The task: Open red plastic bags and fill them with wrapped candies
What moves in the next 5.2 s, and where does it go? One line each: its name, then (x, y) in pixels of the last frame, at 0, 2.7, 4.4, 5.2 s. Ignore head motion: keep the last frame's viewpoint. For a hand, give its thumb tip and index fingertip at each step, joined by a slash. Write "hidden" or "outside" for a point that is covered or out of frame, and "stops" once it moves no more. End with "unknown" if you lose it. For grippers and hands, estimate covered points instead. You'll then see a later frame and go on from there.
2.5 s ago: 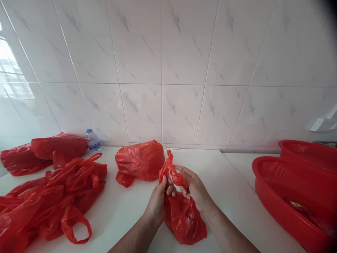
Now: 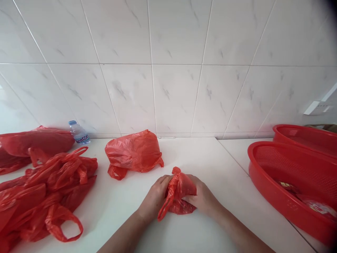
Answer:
red plastic bag: (179, 193) (20, 186) hidden hidden
red plastic bag: hidden hidden (181, 168) (175, 175)
bundle of red plastic bags: (134, 153) (134, 153) (137, 141) (135, 143)
left hand: (176, 196)/(182, 184) (47, 188)/(44, 163) (150, 156)/(146, 145) (152, 165)/(152, 172)
right hand: (180, 195)/(178, 185) (195, 175)/(195, 175) (186, 156)/(187, 163) (191, 167)/(183, 161)

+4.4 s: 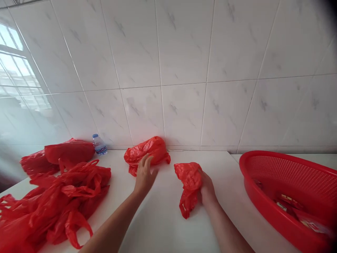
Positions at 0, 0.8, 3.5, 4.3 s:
red plastic bag: (189, 184) (182, 191) (174, 202) (180, 208)
left hand: (159, 169)/(155, 158) (160, 179)/(159, 186) (161, 201)/(172, 186) (168, 195)/(175, 188)
right hand: (194, 171)/(195, 178) (197, 184)/(190, 176) (183, 200)/(185, 200) (199, 210)/(192, 182)

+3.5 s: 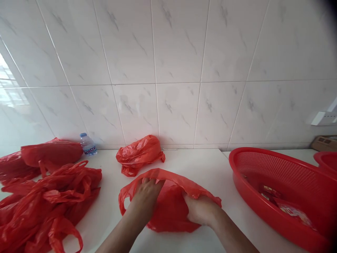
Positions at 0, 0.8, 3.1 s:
red plastic bag: (170, 200) (176, 205) (182, 205)
left hand: (156, 200)/(167, 184) (164, 193)/(170, 186) (155, 180)/(154, 187)
right hand: (178, 198)/(181, 198) (194, 206)/(187, 180) (262, 175)/(253, 170)

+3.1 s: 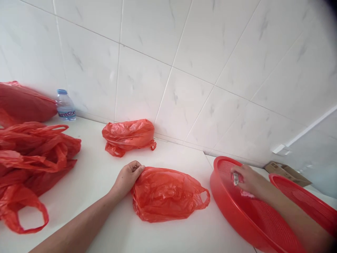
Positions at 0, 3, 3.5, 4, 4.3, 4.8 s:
handful of pink and red wrapped candies: (240, 184) (168, 195) stops
dark red wrapped candies: hidden hidden hidden (214, 165) (177, 175) (162, 193)

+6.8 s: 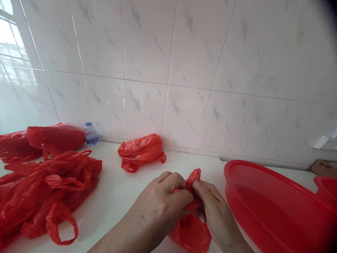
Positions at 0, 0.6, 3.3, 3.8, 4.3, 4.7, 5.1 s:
red plastic bag: (192, 221) (183, 222) (178, 225) (161, 201) (20, 158) (26, 176) hidden
left hand: (185, 200)/(190, 207) (176, 190)/(173, 196) (174, 231)/(170, 234) (149, 195)/(152, 197) (29, 164)/(8, 154) (57, 177)/(44, 164) (134, 168)/(135, 152)
right hand: (193, 178)/(192, 201) (190, 194)/(183, 183) unknown

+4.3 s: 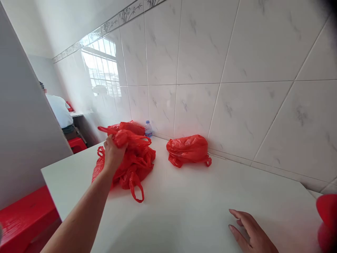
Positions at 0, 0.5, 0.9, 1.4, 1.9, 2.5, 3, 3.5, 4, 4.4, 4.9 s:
red plastic bag: (122, 139) (124, 150) hidden hidden hidden hidden hidden hidden hidden hidden hidden
bundle of red plastic bags: (187, 150) (187, 150) (187, 150) (198, 159) (213, 189) (197, 177) (185, 152) stops
red plastic bag: hidden hidden hidden hidden (242, 191) (243, 195) (249, 195) (241, 194) (227, 191) (228, 198) (224, 203)
left hand: (126, 143)/(118, 136) (135, 155)/(130, 145) (181, 162)/(182, 148) (190, 153)/(194, 154) (221, 185)/(219, 194) (209, 176)/(217, 173) (198, 160)/(204, 152) (219, 193)/(216, 198) (214, 184)/(220, 195) (224, 200)/(227, 200) (204, 186)/(208, 188)

